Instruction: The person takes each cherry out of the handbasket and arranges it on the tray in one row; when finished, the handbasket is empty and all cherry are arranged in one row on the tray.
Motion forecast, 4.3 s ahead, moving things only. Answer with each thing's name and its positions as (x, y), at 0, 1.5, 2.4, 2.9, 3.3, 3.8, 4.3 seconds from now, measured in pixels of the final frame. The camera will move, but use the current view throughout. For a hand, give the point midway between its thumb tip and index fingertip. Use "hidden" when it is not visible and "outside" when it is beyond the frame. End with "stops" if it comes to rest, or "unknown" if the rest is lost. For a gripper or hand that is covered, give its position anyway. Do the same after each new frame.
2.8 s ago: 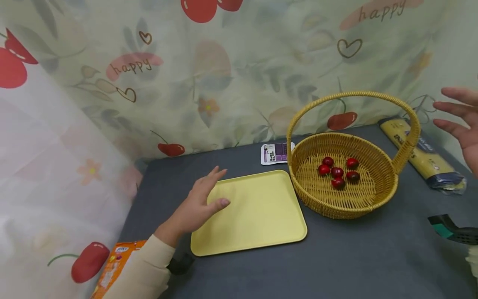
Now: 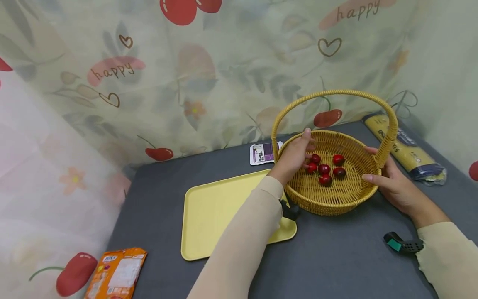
red cherry: (311, 168) (317, 158) (306, 154) (279, 166) (268, 179) (276, 197) (280, 204)
left hand: (309, 135) (319, 157) (308, 153) (281, 167) (271, 179) (276, 195) (281, 203)

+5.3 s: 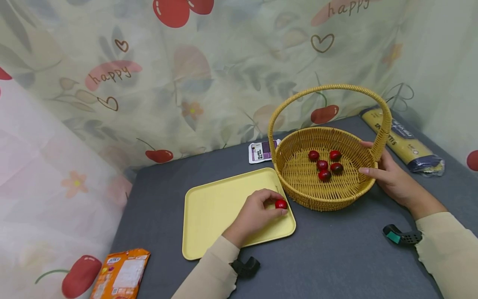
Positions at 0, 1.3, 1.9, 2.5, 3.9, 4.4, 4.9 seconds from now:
red cherry: (324, 175) (324, 175) (324, 175) (324, 175) hidden (322, 166) (316, 152)
left hand: (284, 203) (267, 166) (291, 142) (311, 137) (322, 183) (324, 166) (319, 152)

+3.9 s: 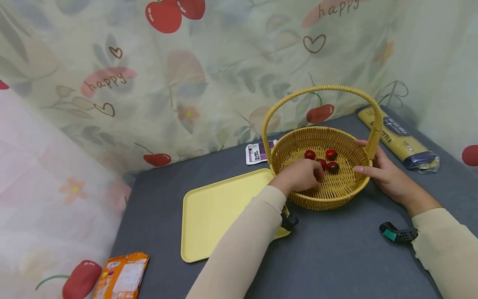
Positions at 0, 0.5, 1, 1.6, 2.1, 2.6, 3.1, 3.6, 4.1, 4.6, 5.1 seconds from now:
red cherry: hidden (318, 165) (311, 152) (301, 165) (278, 179) (260, 195) (264, 207) stops
left hand: (319, 182) (320, 165) (314, 152) (305, 163) (281, 178) (263, 194) (267, 205) (268, 205) (268, 204) (256, 190) (253, 179)

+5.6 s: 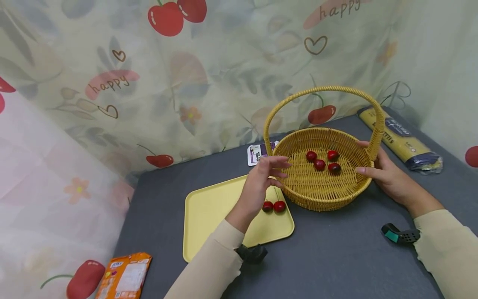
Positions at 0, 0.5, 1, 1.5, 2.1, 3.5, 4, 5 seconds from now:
red cherry: (334, 169) (334, 169) (334, 169) (334, 169) (338, 181) (297, 163) (276, 177) (253, 204)
left hand: (276, 158) (311, 146) (326, 139) (336, 151) (339, 183) (298, 160) (278, 176) (256, 202)

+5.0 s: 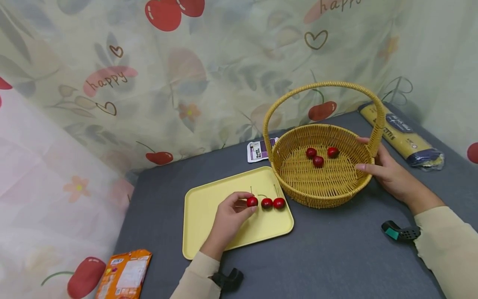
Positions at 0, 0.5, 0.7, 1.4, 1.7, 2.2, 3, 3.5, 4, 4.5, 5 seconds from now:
left hand: (255, 200) (257, 205) (257, 205) (259, 204) (258, 203) (247, 188) (270, 155) (293, 138) (313, 135) (326, 150) (323, 168)

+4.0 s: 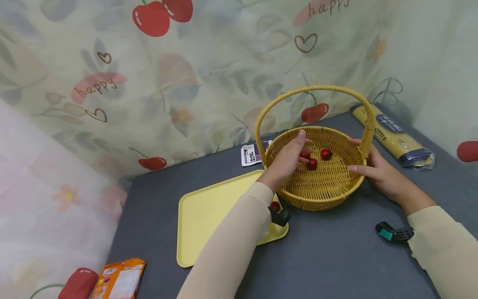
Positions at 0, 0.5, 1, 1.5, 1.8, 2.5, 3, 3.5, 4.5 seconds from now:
red cherry: (311, 164) (311, 164) (316, 170) (310, 153) (303, 143) (274, 163) (250, 181) (236, 201) (237, 214)
left hand: (305, 137) (319, 152) (317, 170) (313, 153) (307, 142) (277, 160) (249, 176) (237, 197) (239, 209)

